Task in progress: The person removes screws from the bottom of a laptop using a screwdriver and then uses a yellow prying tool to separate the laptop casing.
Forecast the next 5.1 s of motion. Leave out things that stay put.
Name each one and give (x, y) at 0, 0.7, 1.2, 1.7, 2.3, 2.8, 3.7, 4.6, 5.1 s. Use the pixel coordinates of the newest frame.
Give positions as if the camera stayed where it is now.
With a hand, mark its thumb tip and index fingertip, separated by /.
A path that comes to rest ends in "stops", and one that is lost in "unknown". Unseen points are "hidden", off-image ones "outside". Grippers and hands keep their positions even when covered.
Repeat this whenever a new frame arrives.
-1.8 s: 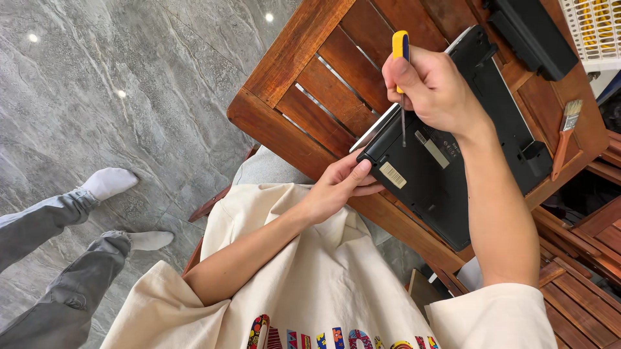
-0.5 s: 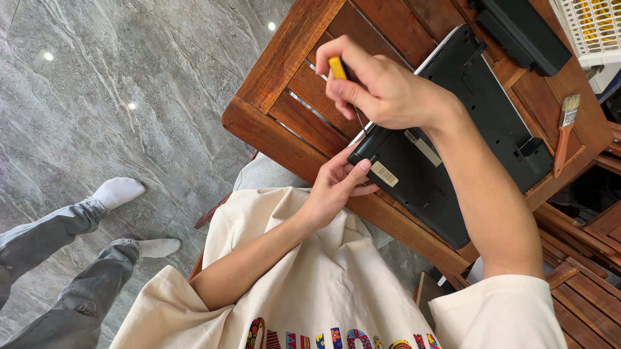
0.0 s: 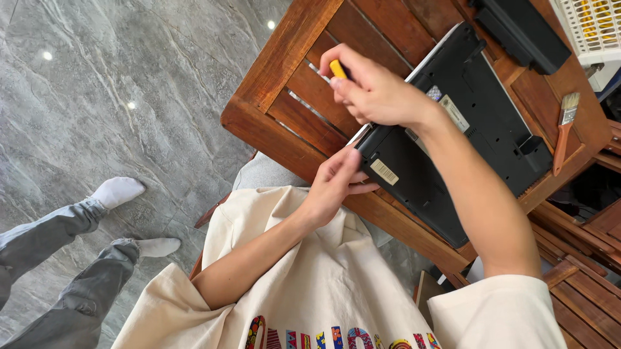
yellow and blue screwdriver: (350, 88) (346, 88) (350, 83) (358, 77) (361, 74) (367, 73) (403, 38) (400, 29) (368, 59)
black laptop: (454, 137) (462, 140) (458, 145) (456, 144) (458, 143) (464, 143) (468, 143) (463, 140) (464, 140)
left hand: (355, 153)/(375, 145) (360, 152)/(379, 136) (352, 156)/(372, 144) (352, 159)/(372, 146) (351, 158)/(372, 145) (356, 158)/(371, 140) (355, 154)/(378, 131) stops
right hand: (334, 85)/(326, 83) (325, 80)/(320, 86) (323, 73)/(318, 75) (335, 66)/(329, 69) (332, 58)/(356, 79) (335, 57)/(358, 71) (382, 4)/(377, 42) outside/(380, 20) (338, 46)/(360, 63)

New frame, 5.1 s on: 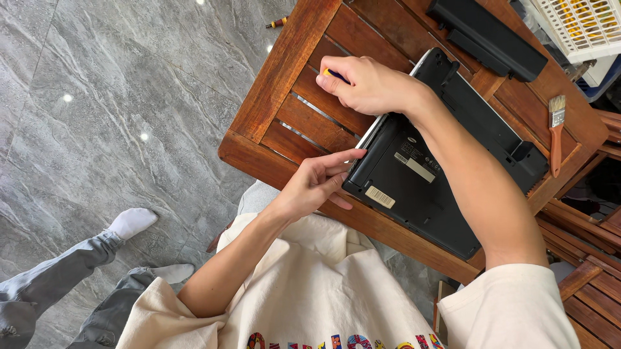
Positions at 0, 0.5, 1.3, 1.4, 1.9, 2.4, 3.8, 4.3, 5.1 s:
yellow and blue screwdriver: (347, 85) (364, 67) (397, 57) (400, 56) (382, 63) (392, 64) (407, 43) (374, 70) (422, 24)
black laptop: (446, 152) (447, 151) (452, 157) (454, 158) (465, 162) (461, 166) (457, 171) stops
left hand: (344, 174)/(364, 150) (343, 173)/(365, 150) (345, 173)/(365, 152) (346, 174)/(365, 152) (386, 159)/(376, 141) (410, 154)/(373, 130) (413, 155)/(377, 135) stops
right hand: (318, 77)/(341, 89) (335, 56)/(354, 72) (371, 38)/(383, 63) (370, 36)/(382, 60) (354, 43)/(362, 66) (364, 42)/(372, 67) (385, 6)/(391, 36) (349, 57)/(372, 73) (403, 4)/(403, 30)

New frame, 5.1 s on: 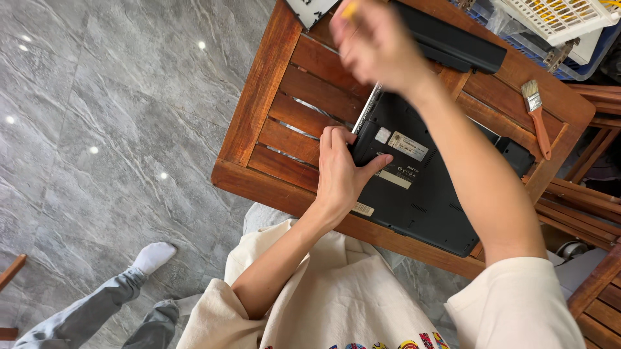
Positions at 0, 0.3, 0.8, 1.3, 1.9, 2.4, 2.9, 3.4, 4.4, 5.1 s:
yellow and blue screwdriver: (361, 42) (440, 30) (432, 81) (434, 78) (431, 74) (435, 78) (433, 81) (465, 109) (551, 170) (552, 170)
black laptop: (432, 167) (434, 164) (441, 169) (440, 170) (444, 169) (448, 175) (454, 181) (441, 180) (446, 185) (434, 175)
left hand: (386, 158)/(351, 144) (382, 159)/(348, 143) (382, 158)/(349, 144) (351, 107)/(336, 115) (380, 88)/(395, 75) (379, 91)/(388, 83) (436, 90)/(418, 76) (438, 126)/(402, 84) (444, 102)/(436, 97) (494, 175)/(474, 151)
right hand: (339, 28)/(346, 49) (411, 21)/(421, 50) (390, 86)/(402, 81) (395, 88)/(403, 80) (393, 84)/(400, 78) (395, 87)/(401, 79) (406, 80)/(414, 83) (431, 127)/(446, 113) (524, 152)/(528, 155) (522, 151)/(527, 159)

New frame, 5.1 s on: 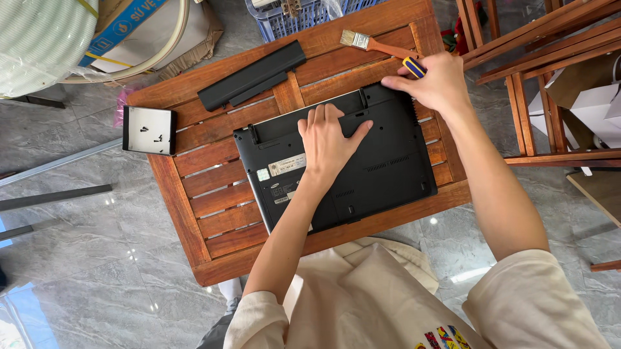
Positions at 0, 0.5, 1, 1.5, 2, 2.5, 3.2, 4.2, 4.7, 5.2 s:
yellow and blue screwdriver: (420, 73) (405, 73) (344, 84) (343, 85) (348, 79) (411, 78) (433, 98) (458, 205) (458, 212) (455, 212)
black laptop: (336, 158) (332, 163) stops
left hand: (368, 123)/(339, 121) (370, 133)/(334, 126) (371, 134)/(335, 126) (369, 133)/(335, 126) (369, 134)/(333, 128) (376, 134)/(334, 116) (418, 142)/(376, 95) (406, 218)/(432, 178) (412, 207)/(428, 179) (415, 208)/(429, 180)
right hand: (381, 84)/(398, 81) (364, 96)/(402, 87) (361, 81)/(355, 86) (348, 108)/(356, 89) (339, 115)/(355, 93) (377, 90)/(388, 85) (412, 99)/(419, 111) (430, 190)/(434, 194) (436, 194)/(436, 202) (430, 198)/(435, 199)

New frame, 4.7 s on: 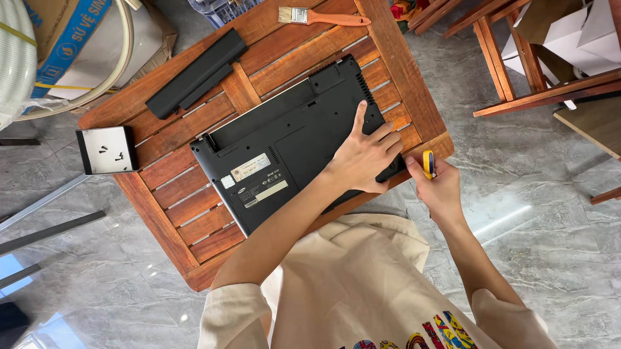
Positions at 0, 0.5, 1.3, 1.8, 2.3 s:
yellow and blue screwdriver: (430, 174) (429, 174) (426, 190) (419, 193) (419, 193)
left hand: (384, 177)/(394, 146) (387, 177)/(395, 147) (389, 183)/(402, 159) (394, 187)/(404, 160) (395, 185)/(406, 159)
right hand: (405, 160)/(407, 167) (401, 164)/(407, 164) (404, 173)/(402, 171) (405, 179)/(399, 176) (404, 180)/(398, 170)

